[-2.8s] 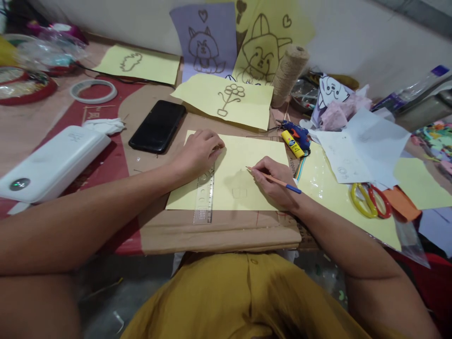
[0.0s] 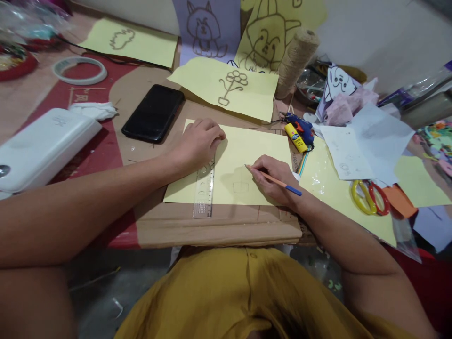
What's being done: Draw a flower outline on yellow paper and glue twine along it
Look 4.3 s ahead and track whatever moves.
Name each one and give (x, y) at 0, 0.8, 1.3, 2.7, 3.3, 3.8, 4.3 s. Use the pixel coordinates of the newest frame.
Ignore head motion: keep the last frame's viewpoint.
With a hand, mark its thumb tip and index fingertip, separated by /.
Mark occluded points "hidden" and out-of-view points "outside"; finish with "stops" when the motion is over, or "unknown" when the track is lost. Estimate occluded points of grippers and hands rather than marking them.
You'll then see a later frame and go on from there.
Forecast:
clear plastic ruler: (204, 186) (204, 186) (204, 186) (204, 186) (204, 186) (213, 183) (212, 182)

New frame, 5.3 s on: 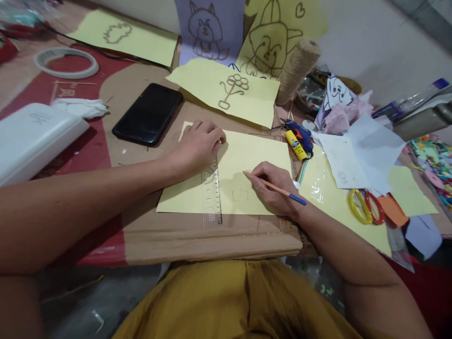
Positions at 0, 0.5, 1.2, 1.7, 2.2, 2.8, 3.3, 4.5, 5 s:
orange pencil with blue end: (275, 187) (274, 188) (273, 188) (275, 187) (273, 188) (277, 187) (274, 188) (275, 180) (276, 174)
right hand: (249, 178)/(253, 183) (249, 179)/(254, 186) (247, 178)/(252, 183) (248, 177)/(254, 184) (247, 178)/(252, 183) (251, 176)/(256, 183) (248, 178)/(253, 183) (254, 171)/(251, 165) (253, 165)/(253, 167)

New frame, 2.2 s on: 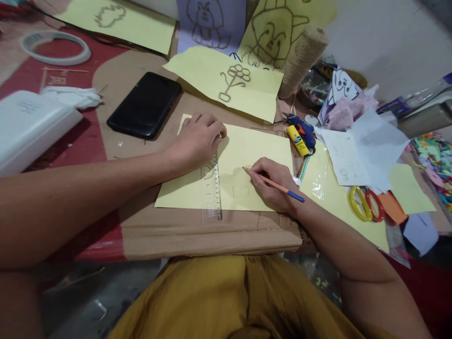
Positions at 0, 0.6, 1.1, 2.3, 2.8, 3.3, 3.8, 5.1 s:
orange pencil with blue end: (274, 184) (278, 183) (275, 184) (276, 176) (278, 170) (276, 172) (282, 173) (276, 175)
right hand: (248, 174)/(253, 179) (251, 172)/(256, 179) (249, 173)/(254, 179) (255, 166)/(252, 160) (254, 161)/(254, 162) (252, 163)/(253, 163) (254, 167)/(253, 167) (247, 168)/(251, 174)

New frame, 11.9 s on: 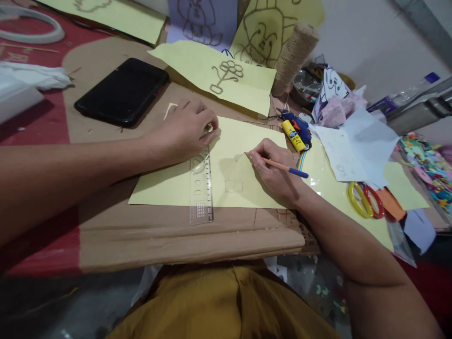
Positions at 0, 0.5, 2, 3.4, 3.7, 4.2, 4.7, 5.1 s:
right hand: (250, 153)/(255, 162) (250, 153)/(255, 161) (252, 150)/(257, 159) (255, 149)/(259, 157) (256, 149)/(260, 157) (259, 149)/(262, 157) (259, 149)/(264, 158) (261, 150)/(266, 159)

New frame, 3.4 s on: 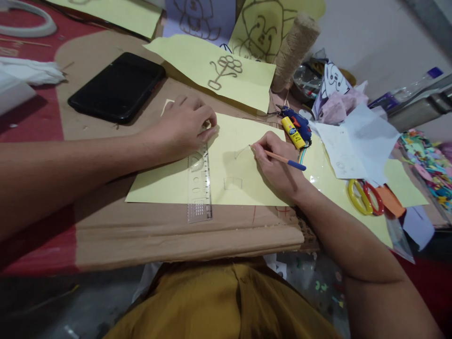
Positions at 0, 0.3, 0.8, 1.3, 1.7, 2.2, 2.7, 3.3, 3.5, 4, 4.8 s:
orange pencil with blue end: (278, 157) (278, 157) (280, 158) (281, 159) (282, 159) (284, 158) (283, 159) (284, 157) (292, 154) (284, 156) (272, 174)
right hand: (254, 146)/(258, 154) (255, 146)/(259, 154) (258, 146)/(261, 154) (258, 146)/(263, 155) (260, 147)/(265, 156) (259, 148)/(264, 157) (258, 149)/(263, 158) (257, 146)/(262, 157) (262, 138)/(264, 151) (251, 145)/(254, 146) (240, 162)/(242, 167)

